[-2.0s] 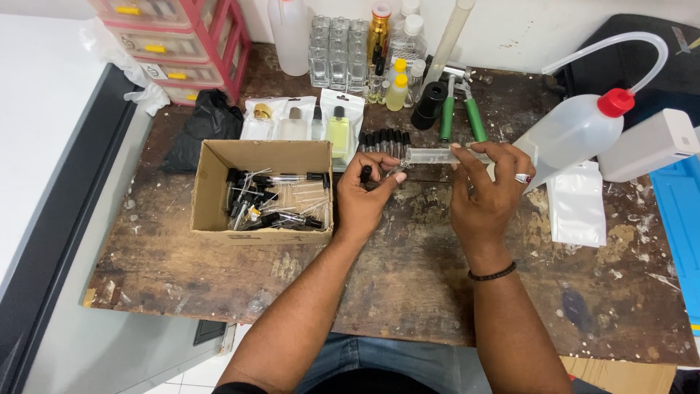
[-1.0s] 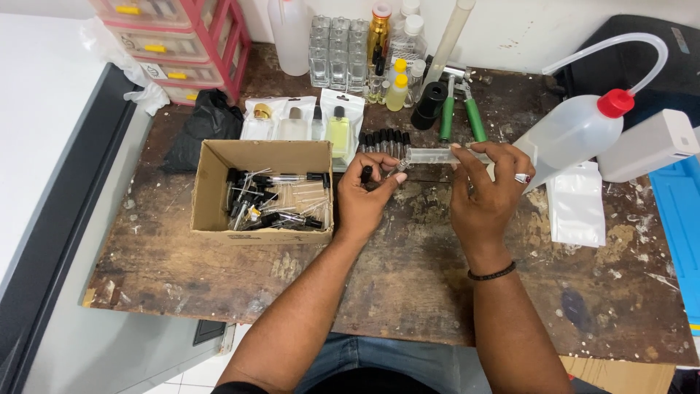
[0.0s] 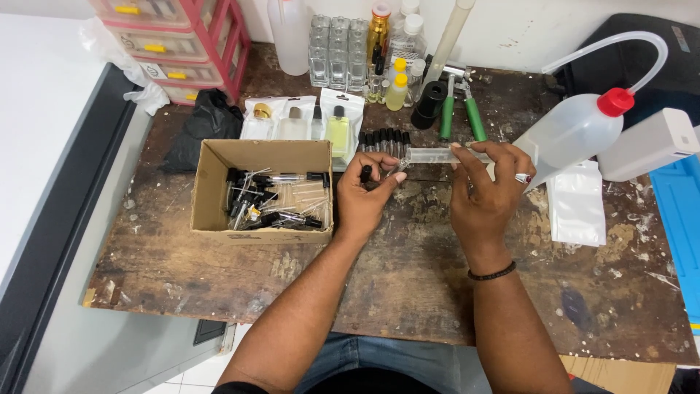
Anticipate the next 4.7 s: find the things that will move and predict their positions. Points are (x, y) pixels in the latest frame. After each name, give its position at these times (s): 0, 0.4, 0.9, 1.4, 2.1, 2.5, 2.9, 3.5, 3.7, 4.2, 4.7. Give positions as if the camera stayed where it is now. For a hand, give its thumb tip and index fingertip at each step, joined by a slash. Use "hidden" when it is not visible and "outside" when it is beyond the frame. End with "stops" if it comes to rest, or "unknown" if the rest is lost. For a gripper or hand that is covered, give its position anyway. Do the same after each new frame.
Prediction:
clear plastic measuring cylinder: (443, 155) (440, 157) (451, 154) (458, 148) stops
small glass spray vial: (392, 171) (392, 170) (393, 169) (396, 171) (402, 180) (405, 185) (407, 185) (404, 180) (406, 182) (407, 186) (412, 185)
black spray top with dip tube: (365, 173) (365, 174) (365, 174) (369, 175) (392, 192) (447, 171) (456, 163) (426, 166) (423, 170) (430, 171) (433, 171)
left hand: (403, 169)/(376, 181) (402, 168)/(375, 182) (402, 169)/(375, 183) (405, 173)/(379, 184) (413, 189)/(403, 192) (416, 189)/(401, 180) (419, 187)/(402, 179) (412, 180)/(396, 177) (414, 186)/(396, 177) (415, 191)/(420, 175) (422, 190)/(421, 176)
right hand: (459, 155)/(454, 149) (450, 159)/(448, 152) (444, 161)/(458, 143) (463, 162)/(471, 152) (393, 192)/(398, 180) (444, 173)/(456, 163) (455, 164)/(468, 157) (433, 173)/(439, 157) (421, 174)/(429, 153) (426, 170)/(432, 163) (426, 171)/(434, 166)

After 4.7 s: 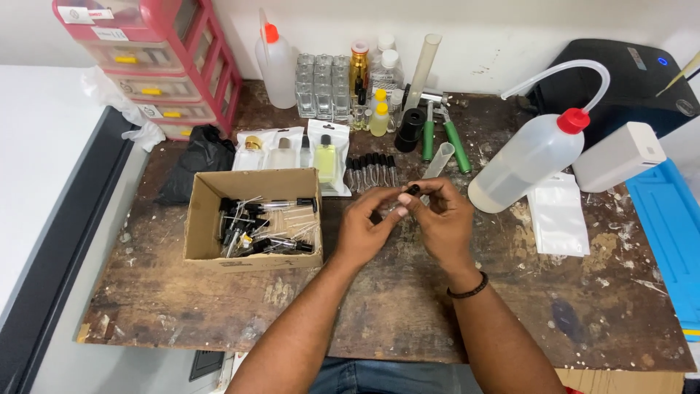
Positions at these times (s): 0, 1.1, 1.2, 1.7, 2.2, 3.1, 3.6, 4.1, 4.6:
small glass spray vial: (394, 205) (382, 199) (379, 192) (383, 194) (393, 198) (389, 197) (386, 204) (372, 184) (392, 199)
black spray top with dip tube: (412, 190) (406, 190) (400, 193) (406, 190) (405, 183) (402, 185) (397, 195) (372, 174) (397, 187)
left hand: (404, 209)/(402, 196) (391, 204)/(381, 193) (388, 199)/(376, 185) (391, 202)/(377, 188) (391, 211)/(380, 199) (390, 210)/(391, 185) (392, 210)/(395, 191) (370, 195)/(366, 170) (384, 200)/(379, 165)
right hand: (405, 191)/(413, 186) (404, 190)/(407, 175) (401, 195)/(399, 185) (405, 191)/(405, 178) (397, 194)/(406, 169) (399, 190)/(402, 177) (420, 182)/(418, 174) (391, 217)/(392, 208) (390, 192)/(387, 180)

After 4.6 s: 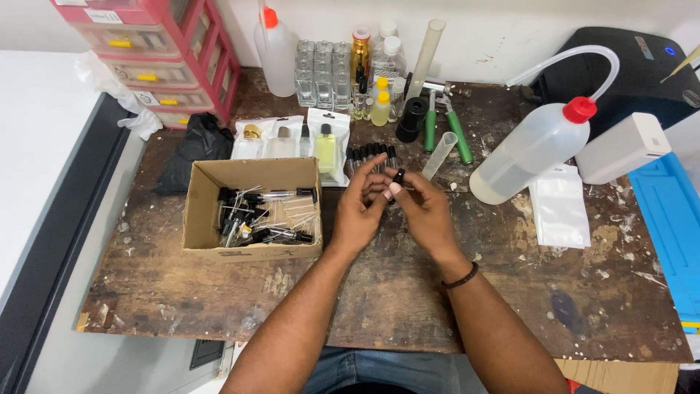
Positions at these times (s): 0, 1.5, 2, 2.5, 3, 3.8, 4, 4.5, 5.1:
small glass spray vial: (393, 189) (399, 194) (402, 195) (403, 196) (391, 185) (372, 186) (375, 188) (379, 187) (403, 201)
black spray top with dip tube: (398, 177) (402, 184) (405, 185) (399, 180) (393, 174) (370, 171) (376, 173) (379, 174) (406, 192)
small black cap: hidden hidden hidden hidden hidden (425, 259) (425, 259) (425, 259) (411, 204)
left hand: (385, 191)/(380, 155) (341, 178)/(365, 149) (342, 178)/(366, 149) (340, 175)/(366, 161) (384, 184)/(382, 170) (370, 177)/(370, 174) (375, 181)/(376, 176) (379, 181)/(380, 176) (402, 213)/(402, 184)
right hand: (391, 182)/(388, 170) (409, 172)/(391, 188) (411, 175)/(393, 187) (413, 175)/(394, 188) (399, 184)/(398, 161) (427, 212)/(437, 216) (421, 193)/(442, 175) (424, 172)/(438, 171) (433, 282)/(429, 280)

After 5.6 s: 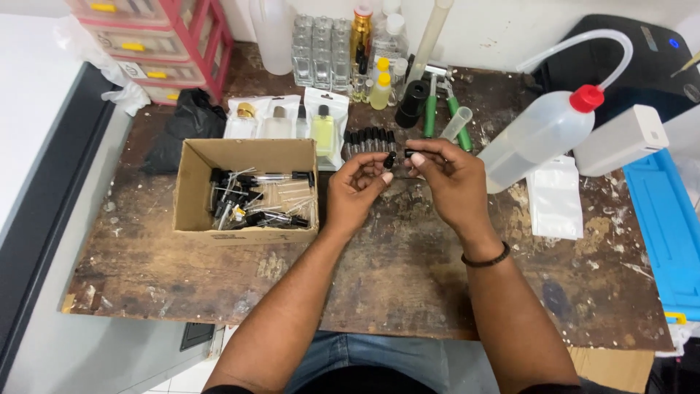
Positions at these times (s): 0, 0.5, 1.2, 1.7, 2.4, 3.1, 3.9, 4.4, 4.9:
small glass spray vial: (384, 170) (382, 169) (391, 176) (448, 182) stops
black spray top with dip tube: (389, 161) (389, 161) (395, 170) (456, 176) (454, 180) stops
small black cap: (410, 153) (395, 154) (399, 166) (461, 172) (458, 178) stops
small glass spray vial with black top: (392, 141) (392, 141) (392, 141) (392, 141) (392, 141) (392, 149) (369, 164) (382, 176) (392, 175)
left hand: (389, 175)/(383, 156) (388, 170)/(385, 153) (394, 184)/(390, 164) (397, 181)/(388, 156) (393, 173)/(387, 158) (371, 161)/(371, 157) (365, 154)/(370, 147) (352, 151)/(366, 147) (360, 152)/(371, 148)
right hand: (415, 159)/(410, 144) (403, 156)/(402, 144) (402, 166)/(401, 161) (455, 180)/(447, 170) (455, 188)/(449, 176) (383, 177)/(392, 169) (378, 182)/(381, 164) (383, 177)/(375, 177) (409, 158)/(381, 166)

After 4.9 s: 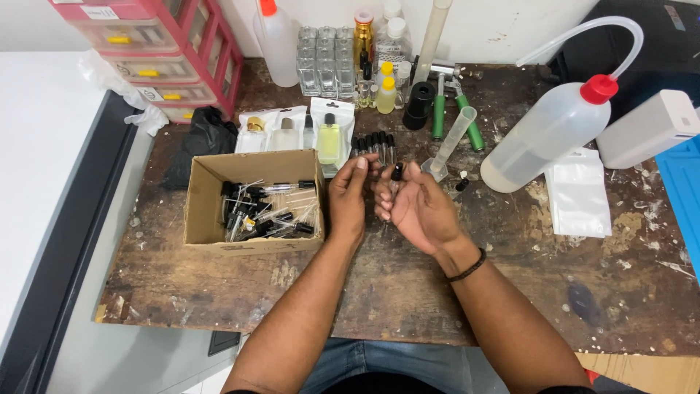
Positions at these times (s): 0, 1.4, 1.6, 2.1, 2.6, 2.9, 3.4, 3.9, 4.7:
small glass spray vial with black top: (395, 181) (405, 183) (403, 183) (378, 182) (387, 174) (412, 167) (489, 178) (468, 187) (470, 186)
left hand: (363, 159)/(374, 154) (361, 159)/(373, 154) (361, 160)/(372, 155) (364, 160)/(375, 153) (381, 169)/(389, 163) (366, 163)/(373, 147) (369, 162)/(382, 154) (367, 162)/(381, 155) (355, 159)/(369, 162)
right hand: (411, 162)/(384, 172) (415, 163)/(396, 176) (410, 164)/(393, 175) (383, 187)/(387, 157) (387, 184)/(382, 156) (420, 176)/(415, 135) (489, 181)/(508, 162) (470, 193)/(475, 168) (389, 179)/(386, 161)

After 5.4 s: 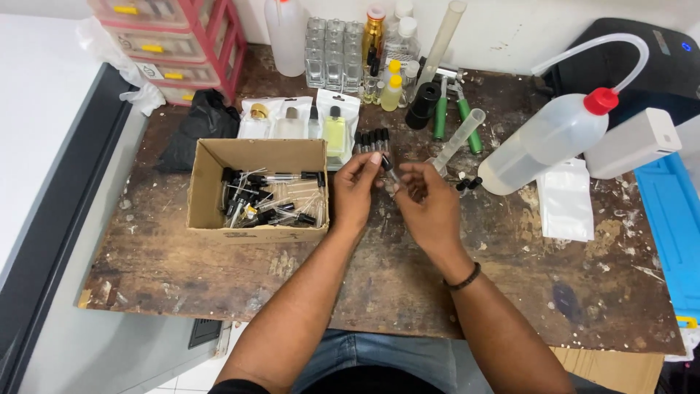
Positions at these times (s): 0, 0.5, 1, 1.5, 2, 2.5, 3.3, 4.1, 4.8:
small glass spray vial with black top: (390, 172) (398, 187) (408, 189) (417, 193) (418, 193) (418, 193) (441, 183) (420, 198) (462, 184)
left hand: (376, 158)/(379, 155) (392, 164)/(399, 167) (373, 158)/(383, 160) (369, 155)/(379, 158) (368, 155)/(378, 158) (368, 155)/(377, 159) (378, 158)/(385, 158) (418, 185)/(421, 181) (393, 166)/(401, 159)
right hand: (399, 189)/(403, 170) (397, 193)/(395, 191) (409, 192)/(400, 179) (427, 175)/(411, 183) (428, 174)/(412, 184) (425, 176)/(413, 185) (434, 184)/(433, 169) (415, 203)/(420, 179) (448, 183)/(457, 175)

